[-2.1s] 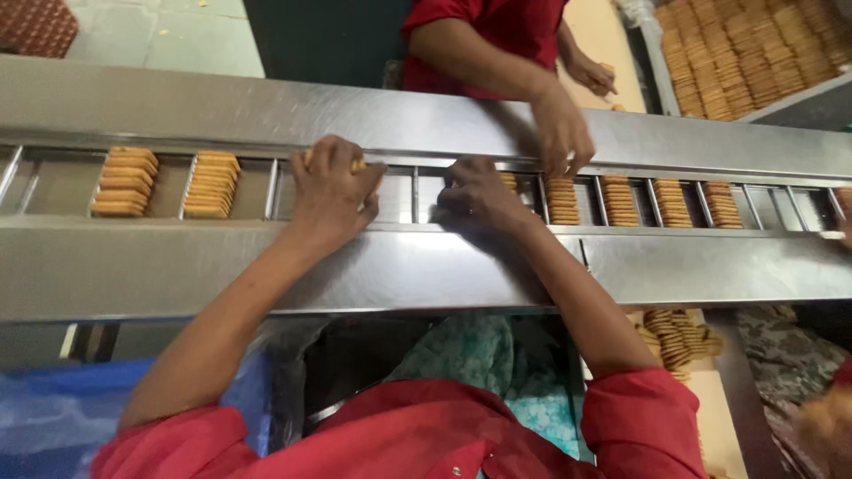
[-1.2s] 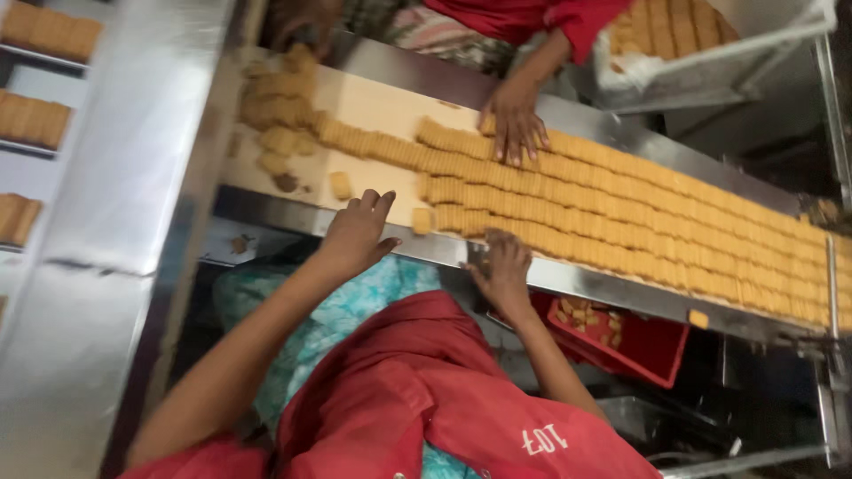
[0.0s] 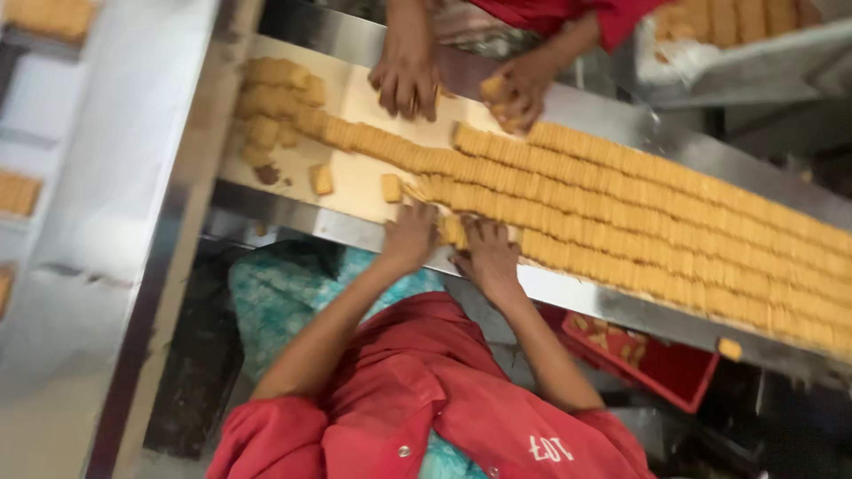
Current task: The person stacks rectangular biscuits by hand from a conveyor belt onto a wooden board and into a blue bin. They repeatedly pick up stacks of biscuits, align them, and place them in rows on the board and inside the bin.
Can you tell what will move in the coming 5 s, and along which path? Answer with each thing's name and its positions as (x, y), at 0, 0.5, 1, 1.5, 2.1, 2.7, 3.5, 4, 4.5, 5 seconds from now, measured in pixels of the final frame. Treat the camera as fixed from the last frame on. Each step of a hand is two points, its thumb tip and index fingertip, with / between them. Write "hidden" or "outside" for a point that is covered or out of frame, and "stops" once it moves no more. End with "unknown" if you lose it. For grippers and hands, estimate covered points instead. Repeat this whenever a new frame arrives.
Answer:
stack of rectangular biscuits: (423, 224) (326, 221) outside outside outside hidden hidden hidden hidden hidden
stack of rectangular biscuits: (463, 233) (351, 225) outside outside hidden hidden hidden hidden hidden hidden
stack of rectangular biscuits: hidden hidden hidden hidden hidden (416, 177) (398, 193) (264, 262) outside outside
stack of rectangular biscuits: hidden hidden hidden hidden hidden (472, 196) (430, 198) (307, 241) outside outside
left hand: (435, 235)/(433, 217) (354, 244)/(321, 200) outside outside outside (399, 187)/(370, 151) (403, 202)/(388, 174) (293, 270)/(262, 241) outside outside
right hand: (456, 261)/(469, 218) (347, 241)/(339, 206) (13, 356)/(4, 341) (4, 150)/outside (297, 321)/(293, 318) (474, 228)/(501, 190) (421, 225)/(422, 179) (315, 263)/(278, 239) outside outside

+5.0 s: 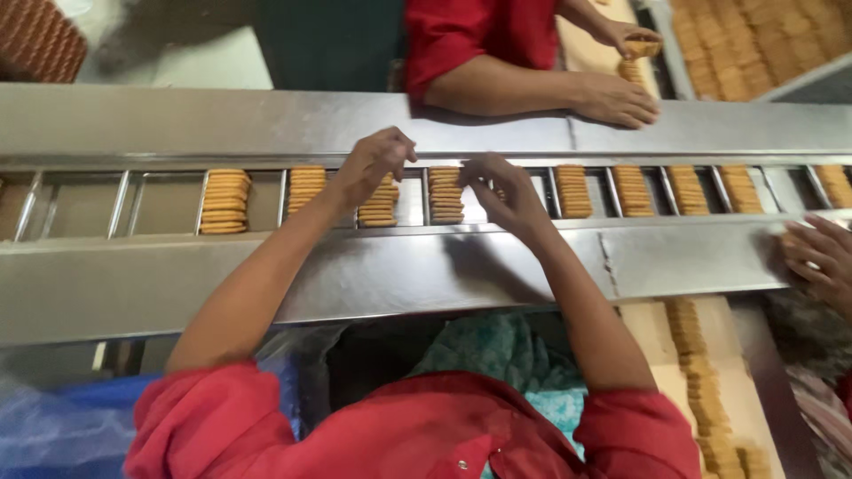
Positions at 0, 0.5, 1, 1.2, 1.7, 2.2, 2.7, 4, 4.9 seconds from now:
stack of rectangular biscuits: hidden (672, 395) (655, 417) (655, 412) (655, 390) (624, 301) (287, 181) hidden hidden
stack of rectangular biscuits: hidden hidden outside (671, 469) (675, 425) (657, 314) (428, 189) hidden hidden
left hand: (406, 146)/(412, 161) (630, 356)/(645, 341) (627, 423)/(664, 415) (625, 416)/(664, 407) (650, 421)/(671, 398) (633, 337)/(637, 288) (312, 204)/(302, 163) (674, 354)/(691, 346) (635, 374)/(643, 347)
right hand: (476, 190)/(465, 178) (620, 408)/(680, 401) outside (652, 474)/(693, 476) (643, 432)/(688, 419) (627, 328)/(654, 300) (420, 215)/(410, 195) (634, 398)/(684, 383) (633, 379)/(664, 367)

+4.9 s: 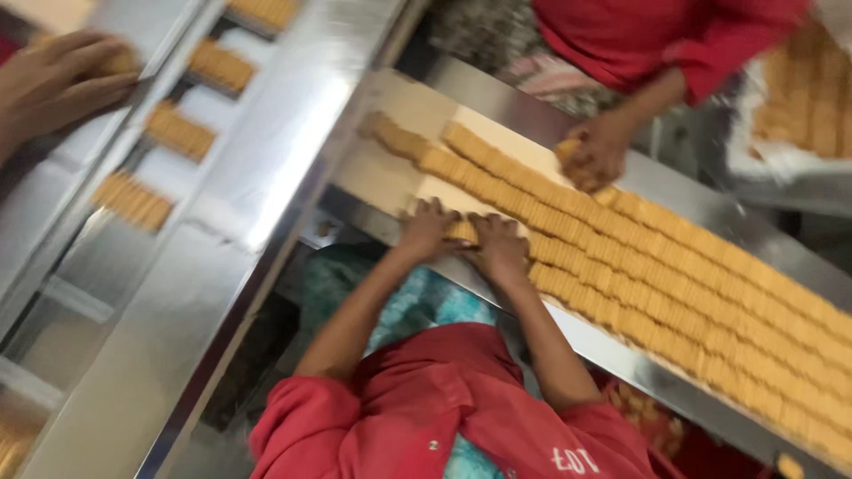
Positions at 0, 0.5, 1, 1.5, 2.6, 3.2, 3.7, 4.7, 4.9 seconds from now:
stack of rectangular biscuits: (446, 228) (251, 310) outside outside hidden hidden hidden hidden hidden
stack of rectangular biscuits: (475, 234) (282, 299) outside outside hidden hidden hidden hidden hidden
stack of rectangular biscuits: hidden hidden hidden hidden (501, 257) (483, 269) (477, 257) outside (8, 436)
stack of rectangular biscuits: hidden hidden hidden hidden (553, 281) (522, 285) (509, 265) (32, 386) (27, 385)
left hand: (468, 247)/(457, 216) (284, 322)/(240, 293) outside (42, 466)/(14, 453) (488, 283)/(503, 247) (471, 282)/(485, 251) (510, 281)/(502, 250) (17, 474)/outside (62, 429)/(43, 422)
right hand: (466, 257)/(477, 222) (295, 313)/(255, 299) outside outside (530, 303)/(572, 266) (516, 303)/(535, 271) (498, 282)/(506, 249) (69, 411)/(38, 408) outside/(10, 380)

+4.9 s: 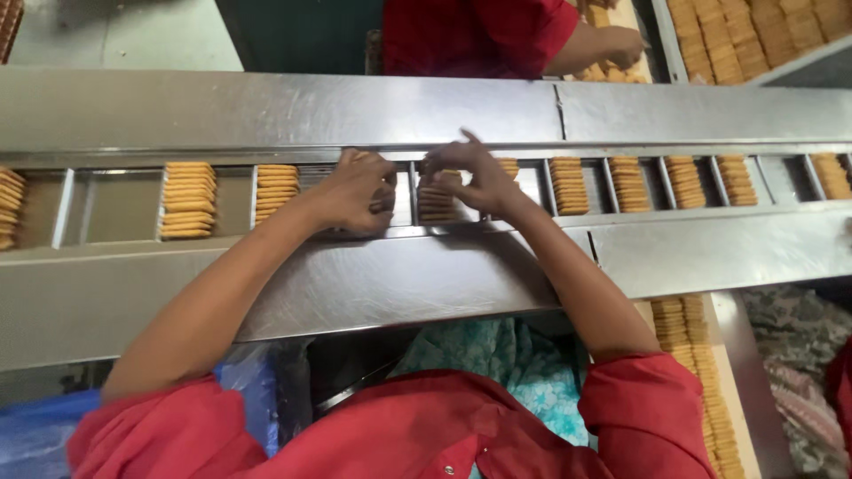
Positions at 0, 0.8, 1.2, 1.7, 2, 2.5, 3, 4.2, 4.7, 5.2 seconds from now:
stack of rectangular biscuits: hidden (674, 376) (664, 399) (623, 362) (659, 339) (336, 118) (415, 165) hidden hidden hidden
stack of rectangular biscuits: hidden (693, 437) (686, 445) (654, 397) (695, 365) (436, 160) (486, 152) hidden hidden hidden
stack of rectangular biscuits: hidden hidden hidden hidden hidden hidden hidden (649, 444) (640, 417) (652, 316)
stack of rectangular biscuits: hidden hidden hidden hidden hidden hidden hidden outside (632, 452) (673, 341)
left hand: (385, 221)/(381, 206) (645, 390)/(691, 378) (636, 400)/(672, 391) (639, 399)/(658, 374) (669, 367)/(680, 331) (371, 151)/(376, 126) (437, 195)/(430, 184) (624, 445)/(664, 441) (632, 440)/(654, 416) (648, 343)/(671, 306)
right hand: (434, 183)/(432, 181) (664, 445)/(722, 453) (659, 453)/(700, 448) (633, 399)/(659, 384) (655, 368)/(697, 344) (426, 195)/(411, 175) (534, 187)/(529, 183) outside (625, 448)/(676, 444) (654, 349)/(689, 325)

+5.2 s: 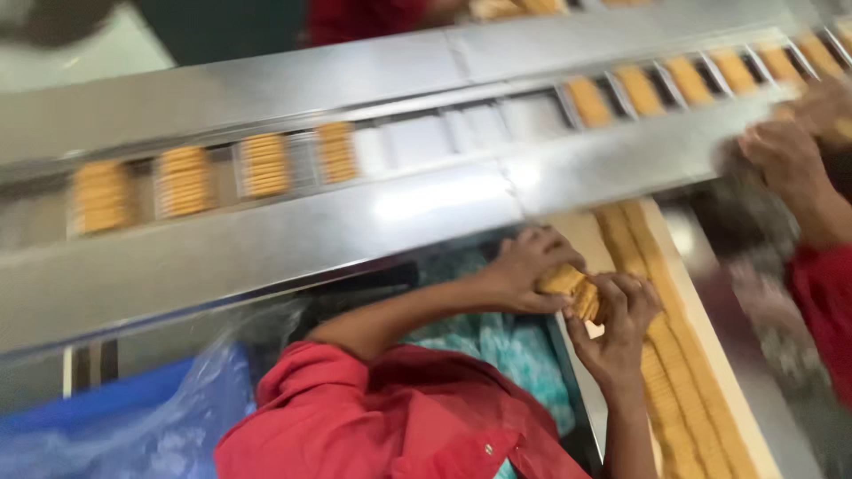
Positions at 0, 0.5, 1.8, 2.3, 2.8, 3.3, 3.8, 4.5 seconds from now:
stack of rectangular biscuits: (562, 281) outside (190, 182) hidden hidden hidden hidden hidden
stack of rectangular biscuits: (592, 301) (303, 173) (332, 159) hidden hidden hidden hidden hidden
stack of rectangular biscuits: hidden hidden hidden hidden (572, 333) (559, 317) (554, 321) (121, 71)
stack of rectangular biscuits: hidden hidden hidden hidden (605, 385) (597, 371) (586, 347) (322, 146)
left hand: (562, 306)/(577, 269) (26, 122)/outside (216, 206)/(205, 192) (444, 307)/(452, 296) (559, 326)/(561, 281) (545, 294)/(562, 283) (566, 356)/(574, 319) (196, 111)/(190, 68)
right hand: (567, 311)/(591, 283) (279, 201)/(245, 176) (421, 176)/(417, 163) (508, 308)/(521, 292) (592, 415)/(641, 414) (586, 393)/(620, 383) (568, 348)/(594, 334) (311, 199)/(290, 161)

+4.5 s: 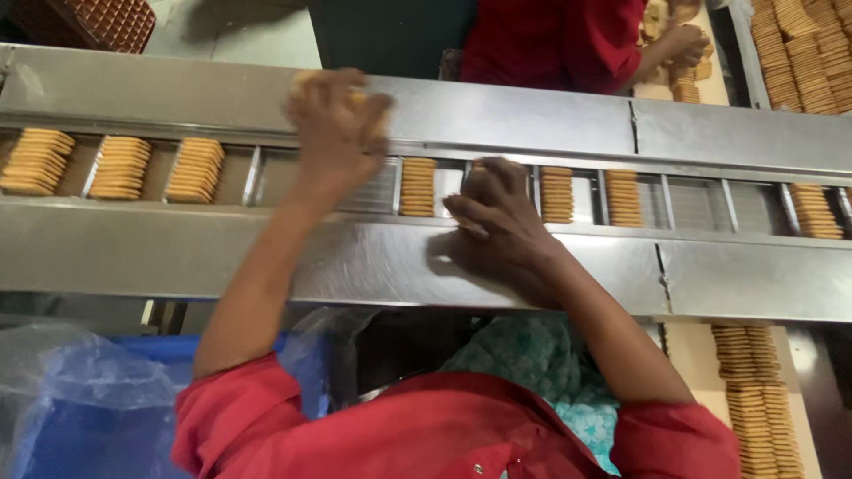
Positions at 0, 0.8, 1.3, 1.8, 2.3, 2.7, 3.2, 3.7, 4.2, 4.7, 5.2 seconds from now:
stack of rectangular biscuits: (339, 104) (364, 190) hidden hidden hidden hidden hidden hidden hidden hidden hidden
stack of rectangular biscuits: (479, 197) (506, 203) hidden hidden hidden hidden hidden hidden hidden hidden hidden
stack of rectangular biscuits: hidden hidden outside outside outside outside outside outside outside (603, 368) (392, 353)
left hand: (378, 142)/(389, 108) (367, 220)/(360, 196) (568, 320)/(583, 306) outside (642, 476)/(687, 478) outside outside outside outside (594, 390)/(617, 357) (409, 371)/(392, 339)
right hand: (451, 242)/(447, 206) (512, 236)/(507, 230) (625, 451)/(678, 445) outside outside outside outside outside outside (601, 394)/(633, 368) (410, 367)/(401, 332)

